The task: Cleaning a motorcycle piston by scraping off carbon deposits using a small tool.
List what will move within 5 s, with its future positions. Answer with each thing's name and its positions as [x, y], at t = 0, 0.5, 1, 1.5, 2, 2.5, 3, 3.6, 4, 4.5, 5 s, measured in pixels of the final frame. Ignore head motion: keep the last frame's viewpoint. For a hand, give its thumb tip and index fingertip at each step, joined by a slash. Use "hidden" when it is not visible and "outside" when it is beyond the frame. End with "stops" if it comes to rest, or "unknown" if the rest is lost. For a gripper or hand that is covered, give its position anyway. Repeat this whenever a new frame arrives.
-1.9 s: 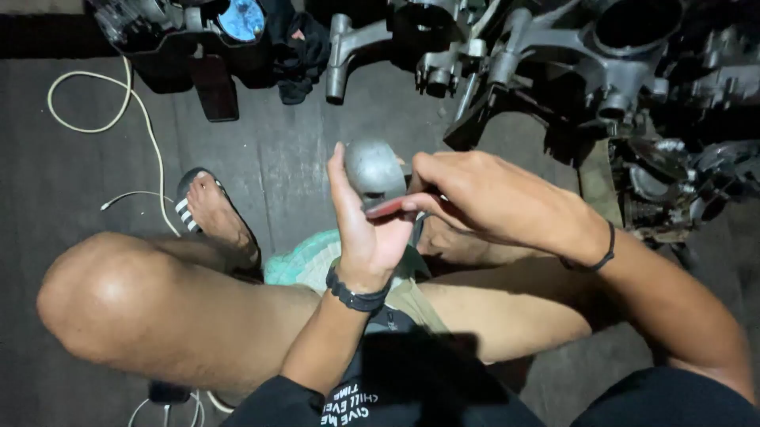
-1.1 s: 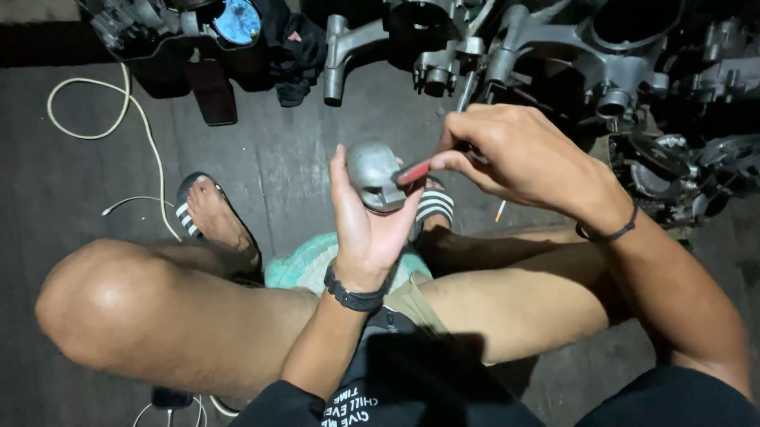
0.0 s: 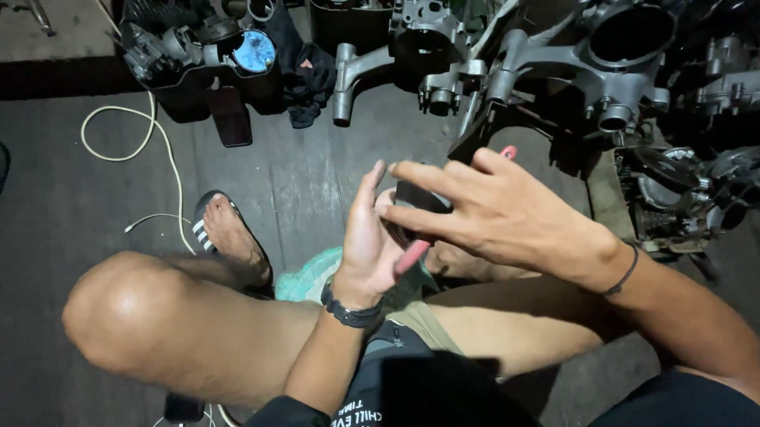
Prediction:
gray dome-shaped metal part: [418, 204] [449, 151] [427, 169] [411, 200] [418, 205] [424, 206] stops
small red-handled brush: [451, 213] [479, 154] [458, 174] [488, 177] [499, 159] [509, 149] [508, 152] [500, 149] [478, 177] [508, 150] [504, 149]
left hand: [379, 168]/[420, 189] [396, 179]/[439, 167] [454, 225]/[407, 128] [449, 230]/[420, 163] [460, 231]/[434, 163] [455, 229]/[436, 166] [448, 228]/[440, 162] [457, 226]/[444, 166] [464, 236]/[448, 168] [460, 227]/[447, 166] [458, 226]/[443, 168]
right hand: [434, 215]/[383, 203] [449, 171]/[452, 117] [425, 190]/[441, 153] [490, 147]/[485, 177] [468, 144]/[496, 168] [475, 132]/[504, 160] [475, 129]/[505, 159] [464, 130]/[493, 158] [441, 161]/[467, 178] [475, 132]/[503, 153] [469, 129]/[495, 153]

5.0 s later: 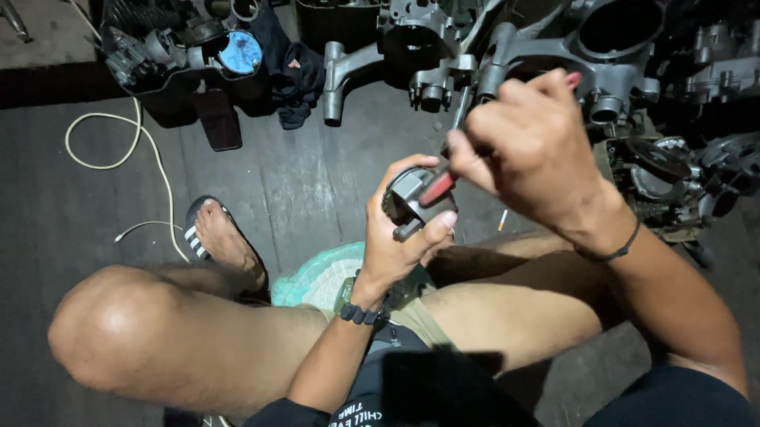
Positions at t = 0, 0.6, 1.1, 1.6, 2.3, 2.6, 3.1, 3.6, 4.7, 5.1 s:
small red-handled brush: [493, 144] [497, 138] [467, 164] [476, 164] [494, 146] [496, 144] [475, 171] [479, 167] [494, 151] [476, 172]
right hand: [457, 124]/[483, 148] [464, 117]/[487, 142] [430, 146]/[467, 166] [437, 143]/[469, 167] [456, 123]/[490, 154] [454, 125]/[489, 152] [436, 151]/[470, 175] [440, 149]/[472, 169] [455, 128]/[490, 159] [434, 154]/[471, 175]

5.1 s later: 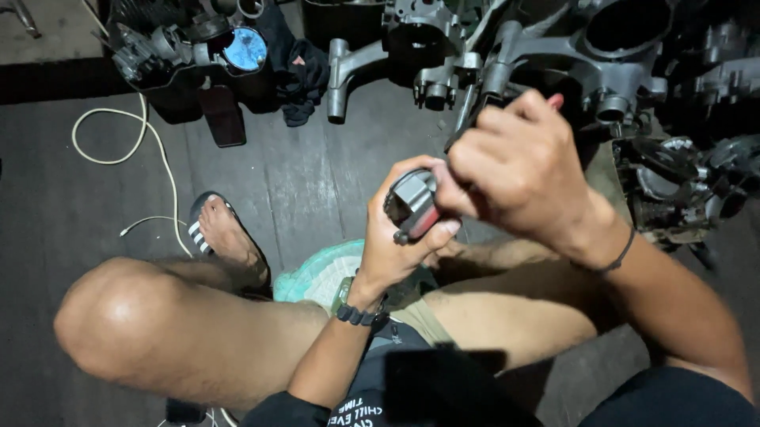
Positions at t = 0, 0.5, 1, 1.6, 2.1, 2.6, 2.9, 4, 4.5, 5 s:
gray dome-shaped metal part: [417, 203] [419, 203] [421, 201] [426, 202] [424, 201] [420, 201] [413, 199] [403, 197] stops
small red-handled brush: [479, 171] [488, 165] [504, 136] [510, 134] [479, 144] [473, 176] [479, 177] [476, 174] [495, 143] [480, 171]
left hand: [452, 228]/[435, 168] [454, 229]/[437, 169] [453, 226]/[436, 164] [458, 230]/[441, 165] [447, 218]/[438, 162] [454, 227]/[439, 167] [450, 226]/[429, 163] [359, 183]/[413, 159] [364, 187]/[405, 159] [367, 186]/[408, 160]
right hand: [436, 153]/[473, 174] [447, 145]/[481, 170] [466, 113]/[497, 146] [473, 109]/[506, 142] [441, 122]/[469, 147] [433, 155]/[465, 175] [449, 148]/[482, 170] [445, 154]/[472, 173] [458, 120]/[490, 148] [443, 147]/[472, 174]

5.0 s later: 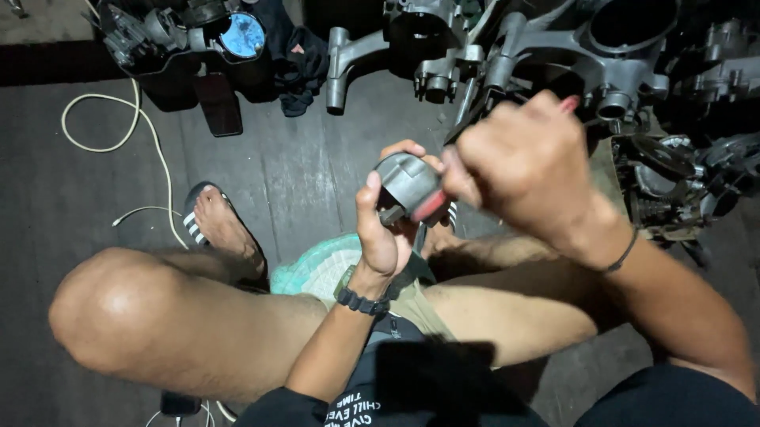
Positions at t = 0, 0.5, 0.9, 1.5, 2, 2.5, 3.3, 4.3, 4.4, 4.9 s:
gray dome-shaped metal part: [408, 187] [409, 190] [410, 184] [401, 185] [400, 186] [400, 185] [395, 182] [383, 176] [385, 176] [392, 176]
small red-handled brush: [489, 163] [486, 179] [489, 169] [483, 170] [483, 176] [508, 142] [489, 149] [478, 152] [478, 158] [449, 203]
left hand: [373, 175]/[415, 150] [379, 176]/[424, 151] [374, 173]/[421, 147] [362, 173]/[409, 146] [357, 172]/[407, 146] [353, 168]/[405, 144] [353, 157]/[402, 146] [343, 152]/[392, 138] stops
right hand: [452, 137]/[481, 165] [438, 161]/[474, 180] [441, 156]/[476, 169] [426, 176]/[472, 170] [436, 163]/[474, 176] [472, 119]/[501, 147] [439, 135]/[475, 159] [495, 152]/[491, 146] [494, 154]/[487, 148] [456, 208]/[466, 182]

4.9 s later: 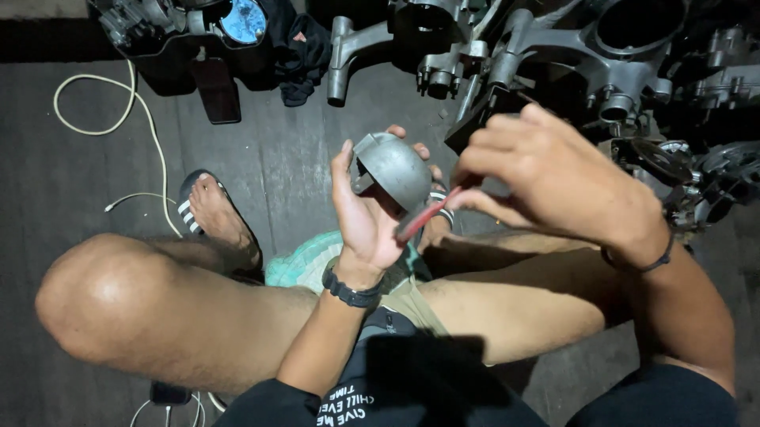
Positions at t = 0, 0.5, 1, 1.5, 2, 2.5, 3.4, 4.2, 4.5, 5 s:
small red-handled brush: [449, 198] [463, 181] [484, 159] [457, 187] [466, 174] [468, 171] [464, 172] [452, 190] [444, 197] [471, 171]
right hand: [456, 203]/[467, 177] [470, 182]/[489, 160] [491, 161]/[508, 141] [446, 204]/[484, 165] [463, 185]/[499, 156] [458, 186]/[501, 153] [456, 191]/[498, 146] [434, 213]/[479, 160] [427, 220]/[463, 165] [452, 196]/[500, 152]

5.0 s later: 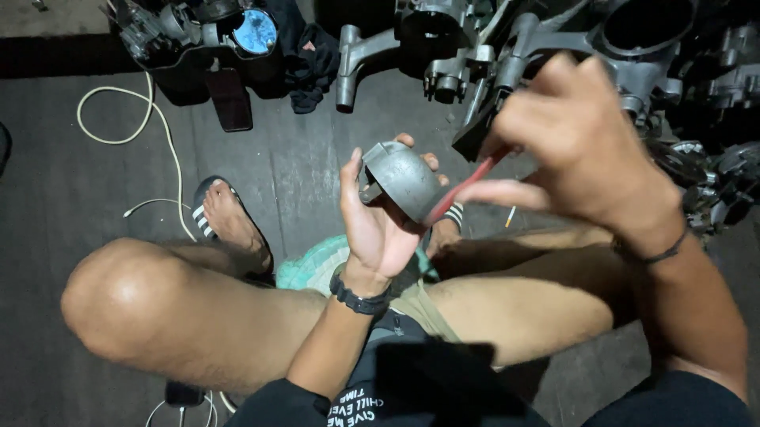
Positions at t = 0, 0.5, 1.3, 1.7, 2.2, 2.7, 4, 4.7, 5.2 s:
small red-handled brush: [477, 174] [472, 170] [453, 195] [474, 167] [450, 196] [469, 178] [455, 191] [461, 188] [475, 169]
right hand: [458, 200]/[507, 155] [455, 197]/[505, 150] [434, 215]/[474, 169] [456, 187]/[504, 148] [429, 224]/[470, 168] [451, 206]/[497, 155] [435, 216]/[480, 162] [442, 214]/[484, 164] [459, 188]/[506, 147]

